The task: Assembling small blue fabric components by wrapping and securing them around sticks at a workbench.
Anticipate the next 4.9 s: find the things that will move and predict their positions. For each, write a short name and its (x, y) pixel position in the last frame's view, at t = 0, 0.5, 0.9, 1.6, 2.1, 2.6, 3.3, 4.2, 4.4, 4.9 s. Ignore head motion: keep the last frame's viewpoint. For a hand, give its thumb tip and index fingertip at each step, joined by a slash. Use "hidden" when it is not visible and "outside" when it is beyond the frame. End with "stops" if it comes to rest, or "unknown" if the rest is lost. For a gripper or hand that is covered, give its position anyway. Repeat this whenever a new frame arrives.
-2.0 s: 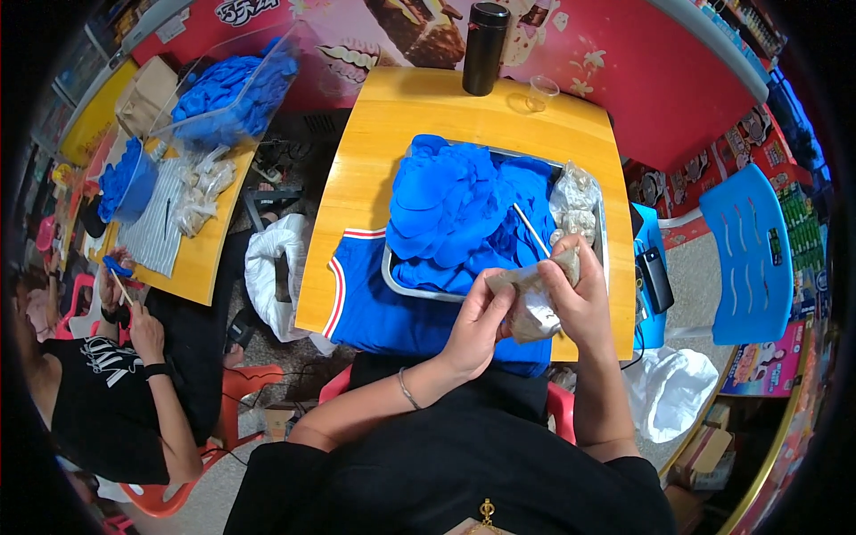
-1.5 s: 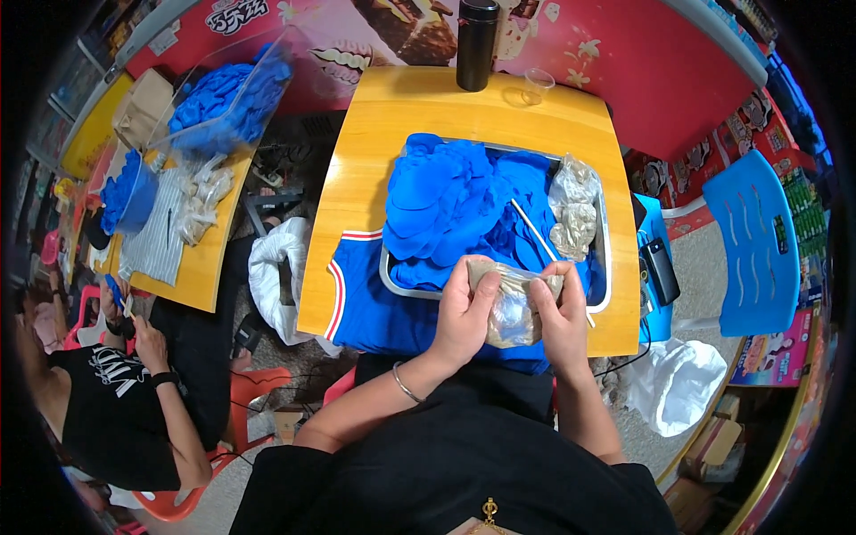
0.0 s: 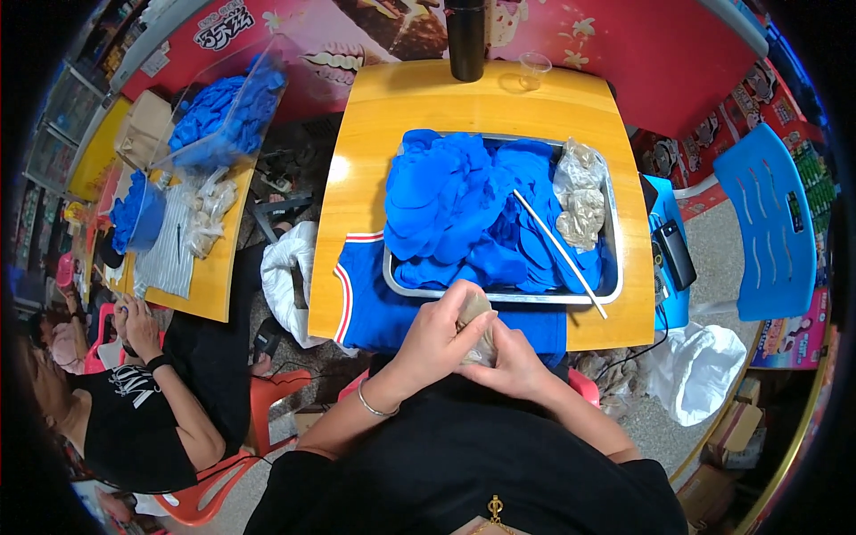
beige plastic glue bag: (479, 329) (508, 331) (525, 319) (468, 341) (461, 340) (478, 321) (480, 320) (491, 313) stops
blue fabric petal: (499, 261) (499, 261) (500, 269) (453, 277) (466, 286) (466, 282) (472, 281) stops
left hand: (493, 312)/(485, 298) (493, 261)/(496, 225) (483, 259)/(483, 249) (428, 285)/(434, 262) (443, 294)/(451, 266) (451, 302)/(454, 265) (456, 312)/(456, 297) (474, 322)/(464, 307) (472, 323)/(461, 306) (466, 314)/(461, 307)
right hand: (458, 373)/(471, 309) (511, 352)/(518, 336) (526, 339)/(529, 326) (475, 360)/(477, 341) (467, 357)/(473, 339) (480, 324)/(488, 287) (482, 311)/(480, 301) (491, 302)/(487, 295) (493, 306)/(488, 297) (490, 311)/(489, 301)

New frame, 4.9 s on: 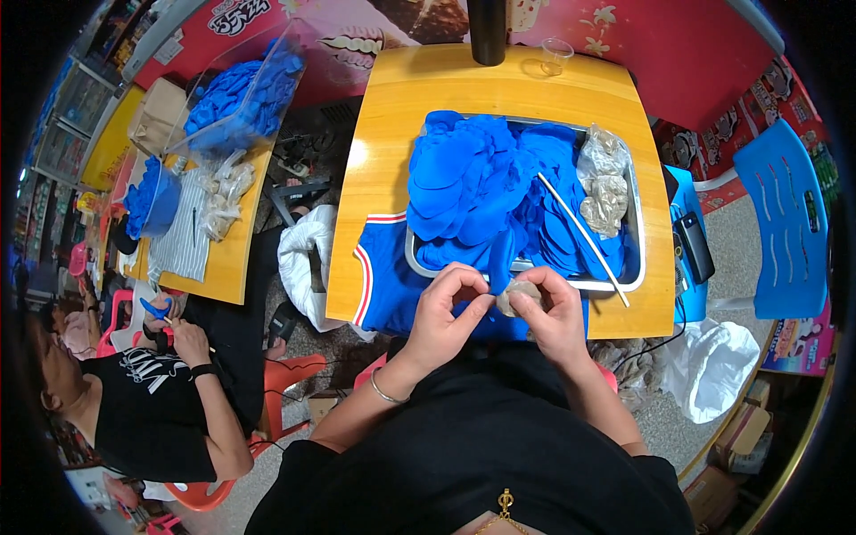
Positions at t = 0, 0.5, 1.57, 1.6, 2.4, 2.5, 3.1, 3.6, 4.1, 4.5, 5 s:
beige plastic glue bag: (518, 298) (515, 305) (511, 301) (510, 301) (517, 283) (518, 282) (513, 280) (504, 281) (506, 282) (505, 287) (504, 295)
blue fabric petal: (500, 265) (492, 265) (498, 262) (498, 262) (496, 253) (496, 251) (491, 253) (480, 254) (483, 259) stops
left hand: (491, 297)/(486, 289) (489, 305)/(486, 299) (493, 289)/(483, 279) (492, 289)/(482, 279) (496, 287)/(488, 277) (496, 287)/(487, 276) (495, 290)/(485, 282) (484, 289)/(477, 278) (493, 298)/(479, 271) (490, 296)/(479, 280) (486, 297)/(474, 283)
right hand: (516, 295)/(515, 285) (509, 305)/(514, 293) (504, 300)/(514, 279) (503, 302)/(513, 278) (507, 278)/(521, 270) (508, 278)/(522, 270) (504, 280)/(516, 272) (499, 287)/(507, 272) (501, 287)/(507, 272) (499, 296)/(512, 277) (501, 298)/(509, 283)

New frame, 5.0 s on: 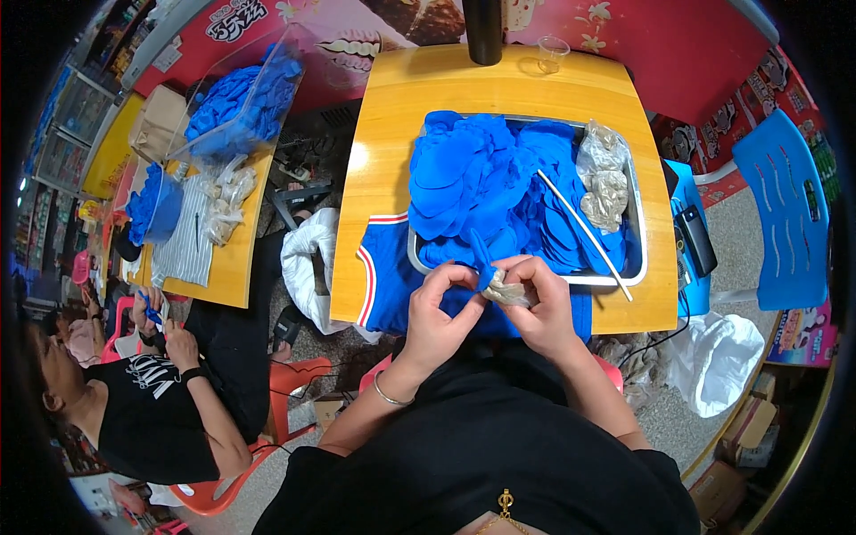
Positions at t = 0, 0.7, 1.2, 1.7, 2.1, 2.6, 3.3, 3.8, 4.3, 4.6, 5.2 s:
beige plastic glue bag: (507, 292) (502, 313) (500, 317) (512, 310) (510, 310) (505, 311) (512, 299) (510, 299) (509, 303) (509, 305) (518, 297)
blue fabric petal: (483, 261) (478, 276) (494, 280) (488, 276) (481, 268) (478, 272) (498, 265) stops
left hand: (489, 294)/(477, 280) (477, 301)/(474, 291) (475, 303)/(477, 288) (491, 309)/(487, 297) (485, 300)/(477, 290) (486, 298)/(481, 294) stops
right hand: (504, 295)/(512, 279) (490, 311)/(511, 296) (490, 317)/(513, 305) (495, 315)/(521, 299) (504, 316)/(516, 299) (501, 314)/(513, 299) (503, 297)/(525, 285) (504, 297)/(521, 285) (504, 301)/(517, 288) stops

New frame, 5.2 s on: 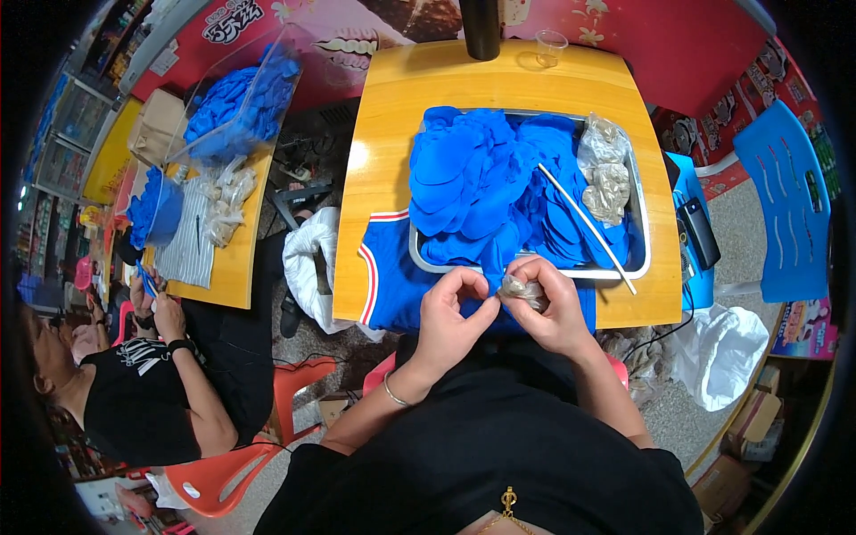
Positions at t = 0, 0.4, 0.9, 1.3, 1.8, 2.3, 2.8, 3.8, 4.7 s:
beige plastic glue bag: (522, 292) (521, 295) (506, 291) (502, 292) (506, 288) (508, 289) (503, 286) (519, 296) (532, 302)
blue fabric petal: (498, 261) (497, 260) (493, 256) (495, 253) (497, 256) (496, 259) (495, 256) (491, 272) (499, 303)
left hand: (501, 294)/(488, 288) (500, 293)/(489, 289) (491, 288)/(481, 285) (493, 281)/(488, 279) (496, 286)/(489, 277) (496, 290)/(490, 290) (497, 291)/(490, 286) (498, 310)/(488, 299) (504, 330)/(515, 323)
right hand: (514, 298)/(519, 283) (515, 297)/(520, 285) (510, 295)/(512, 285) (510, 289)/(509, 281) (512, 289)/(512, 278) (514, 295)/(515, 288) (509, 291)/(508, 281) (510, 302)/(501, 274) (525, 307)/(518, 293)

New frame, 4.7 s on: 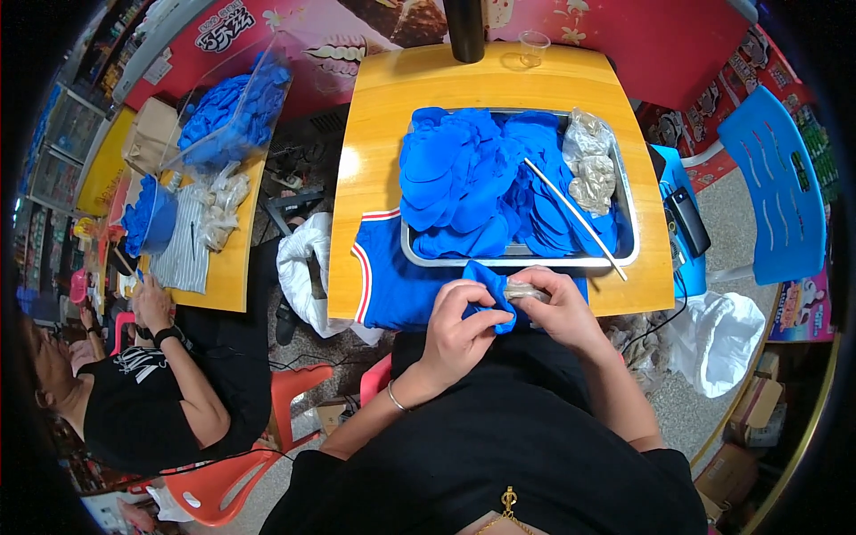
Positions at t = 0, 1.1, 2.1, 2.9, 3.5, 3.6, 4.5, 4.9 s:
beige plastic glue bag: (524, 292) (522, 293) (532, 285) (505, 295) (518, 289) (515, 289) (524, 290) (523, 286)
left hand: (497, 320)/(508, 311) (500, 286)/(509, 276) (507, 288)/(517, 276) (489, 300)/(492, 293) (502, 292)/(501, 289) (502, 290)/(500, 287) (509, 289)/(508, 282) (506, 284)/(506, 277)
right hand: (517, 297)/(510, 284) (534, 298)/(530, 283) (520, 289)/(516, 283) (517, 297)/(513, 293) (531, 300)/(523, 280) (531, 299)/(523, 278) (530, 292)/(529, 284) (532, 296)/(526, 274)

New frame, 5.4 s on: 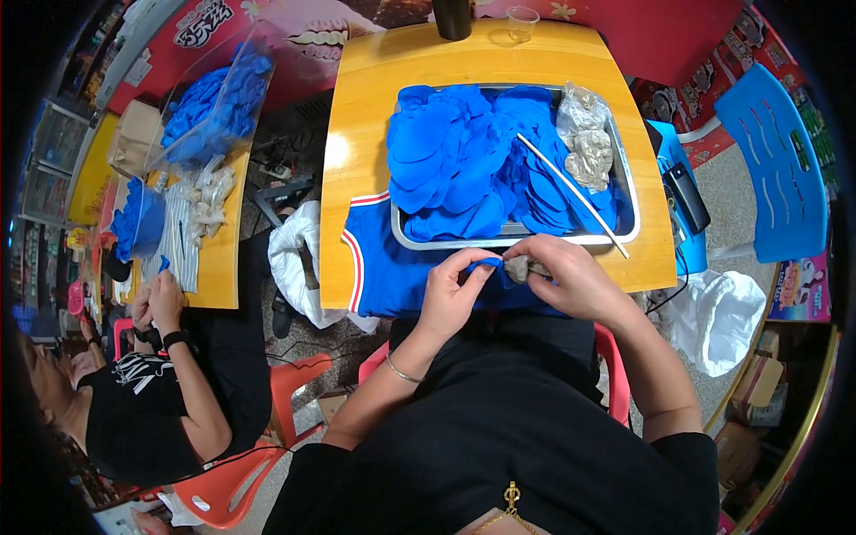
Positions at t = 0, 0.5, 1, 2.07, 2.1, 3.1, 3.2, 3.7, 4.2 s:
beige plastic glue bag: (520, 269) (518, 277) (508, 267) (480, 270) (480, 270) (466, 271) (469, 271) (475, 273) hidden
blue fabric petal: (487, 265) (490, 266) (482, 272) (462, 273) (462, 273) (452, 279) stops
left hand: (494, 263)/(499, 258) (494, 261)/(503, 256) (489, 271)/(490, 261) (464, 272)/(463, 270) (464, 272)/(463, 270) (459, 278)/(456, 270) (460, 279)/(457, 271) (463, 280)/(461, 276) (464, 284)/(463, 281)
right hand: (530, 277)/(522, 255) (528, 279)/(530, 265) (513, 272)/(512, 258) (493, 270)/(493, 264) (494, 270)/(494, 264) (486, 271)/(480, 264) (486, 270)/(477, 261) (477, 273)/(481, 262) (487, 280)/(485, 276)

